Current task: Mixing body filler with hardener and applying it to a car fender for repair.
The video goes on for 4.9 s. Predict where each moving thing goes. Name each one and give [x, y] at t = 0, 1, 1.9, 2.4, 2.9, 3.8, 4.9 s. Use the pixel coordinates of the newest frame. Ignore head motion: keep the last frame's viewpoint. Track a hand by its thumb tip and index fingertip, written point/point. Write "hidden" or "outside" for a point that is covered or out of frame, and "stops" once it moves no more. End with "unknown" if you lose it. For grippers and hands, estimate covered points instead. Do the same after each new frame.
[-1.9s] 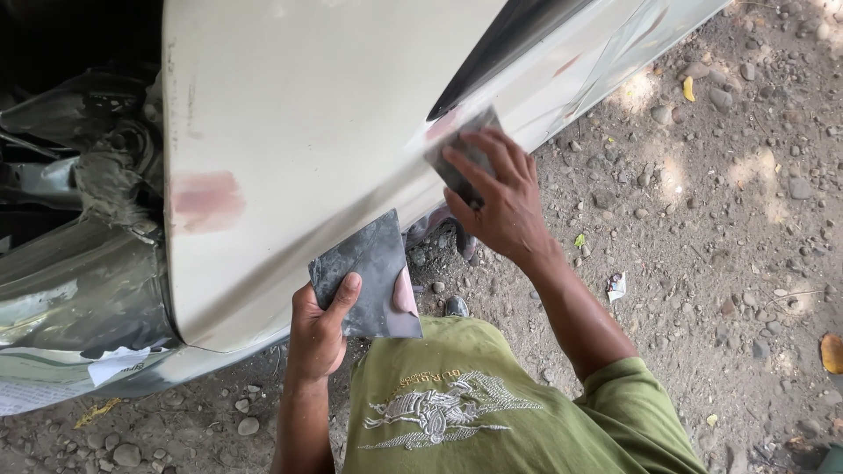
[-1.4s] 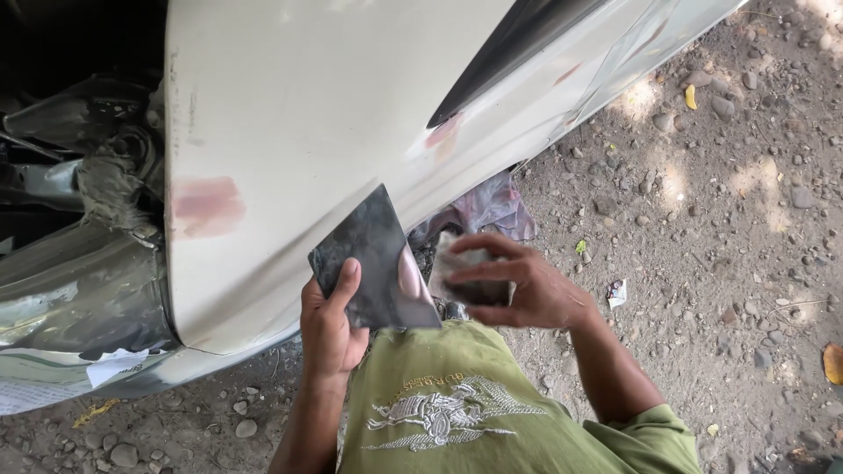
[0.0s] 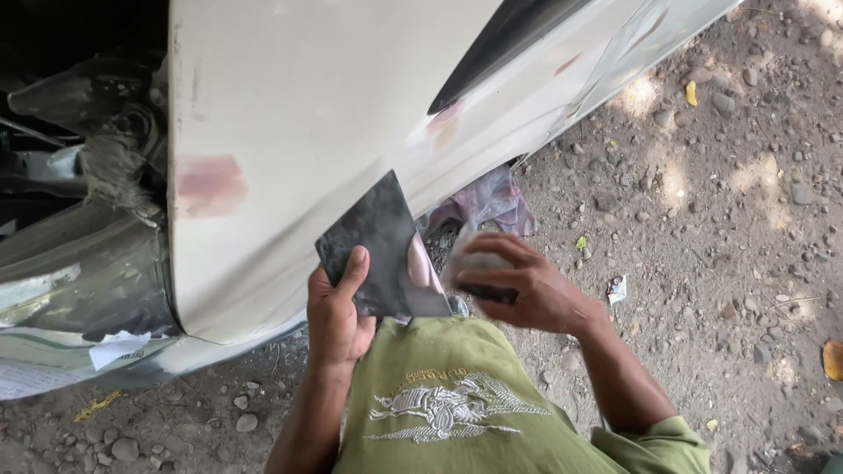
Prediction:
large metal mixing plate with pink filler: [382, 250] [325, 268] [317, 274] [322, 278] [356, 249] [364, 248] [329, 244]
small metal filler spreader: [482, 269] [495, 128] [468, 92] [451, 113] [437, 311] [471, 267] [449, 108]
left hand: [359, 252]/[368, 242] [308, 286]/[314, 276] [299, 287]/[307, 285] [305, 293]/[311, 274] [340, 255]/[348, 247] [352, 258]/[355, 277] [311, 252]/[316, 246]
right hand: [474, 321]/[456, 288] [485, 155]/[484, 135] [453, 119]/[451, 108] [433, 143]/[441, 104] [431, 333]/[422, 300] [472, 290]/[437, 278] [446, 136]/[454, 73]

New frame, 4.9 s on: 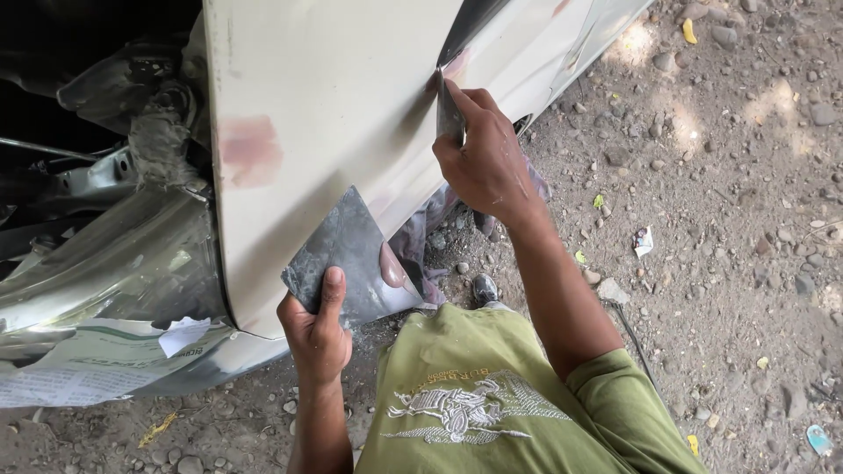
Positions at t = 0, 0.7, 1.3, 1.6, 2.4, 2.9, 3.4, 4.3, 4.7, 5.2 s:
large metal mixing plate with pink filler: [349, 262] [351, 266] [360, 263] [360, 262] [354, 274] [368, 258] [354, 267] [362, 275] stops
small metal filler spreader: [449, 112] [434, 122] [454, 116] [447, 112] [431, 124] [452, 221] [453, 191] [444, 118] [410, 167] [451, 127]
left hand: [333, 273]/[337, 265] [333, 280]/[336, 271] [343, 275]/[348, 271] [343, 273]/[348, 277] [338, 288]/[336, 272] [351, 272]/[353, 259] [331, 282]/[333, 262] [341, 289]/[349, 277] [341, 289]/[343, 276] [336, 290]/[344, 282]
right hand: [450, 140]/[449, 76] [430, 154]/[438, 89] [456, 143]/[456, 85] [451, 137]/[450, 74] [409, 148]/[443, 78] [484, 254]/[454, 231] [460, 212]/[454, 169] [451, 144]/[443, 90] [422, 192]/[411, 142] [457, 150]/[451, 102]

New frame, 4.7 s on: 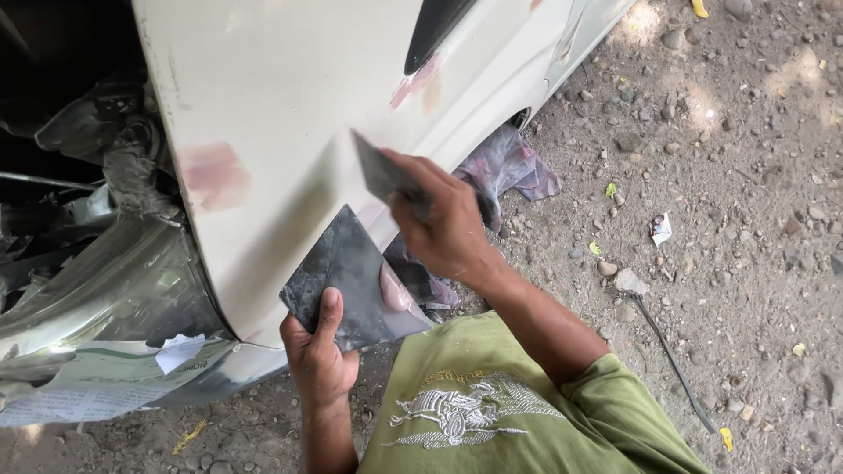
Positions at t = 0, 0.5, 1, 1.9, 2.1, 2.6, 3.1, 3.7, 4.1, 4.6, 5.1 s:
large metal mixing plate with pink filler: [350, 282] [348, 286] [361, 268] [362, 276] [356, 293] [320, 320] [321, 318] [326, 313] [354, 308] [361, 295] [359, 323]
small metal filler spreader: [387, 174] [431, 130] [428, 238] [452, 281] [419, 301] [372, 203] [374, 197] [372, 199] [428, 262] [463, 265] [436, 239]
left hand: [330, 296]/[332, 282] [326, 296]/[334, 289] [341, 280]/[348, 273] [361, 302]/[377, 309] [346, 310]/[351, 307] [301, 341]/[304, 328] [303, 336]/[306, 320] [309, 331]/[310, 314] [337, 324]/[345, 316] [343, 314]/[347, 309] [346, 338]/[353, 336]
right hand: [401, 197]/[386, 149] [438, 152]/[428, 105] [461, 263]/[427, 245] [455, 316]/[429, 292] [435, 350]/[410, 315] [360, 236]/[368, 186] [359, 229]/[370, 175] [362, 237]/[370, 183] [426, 299]/[406, 255] [477, 312]/[450, 275] [458, 280]/[424, 243]

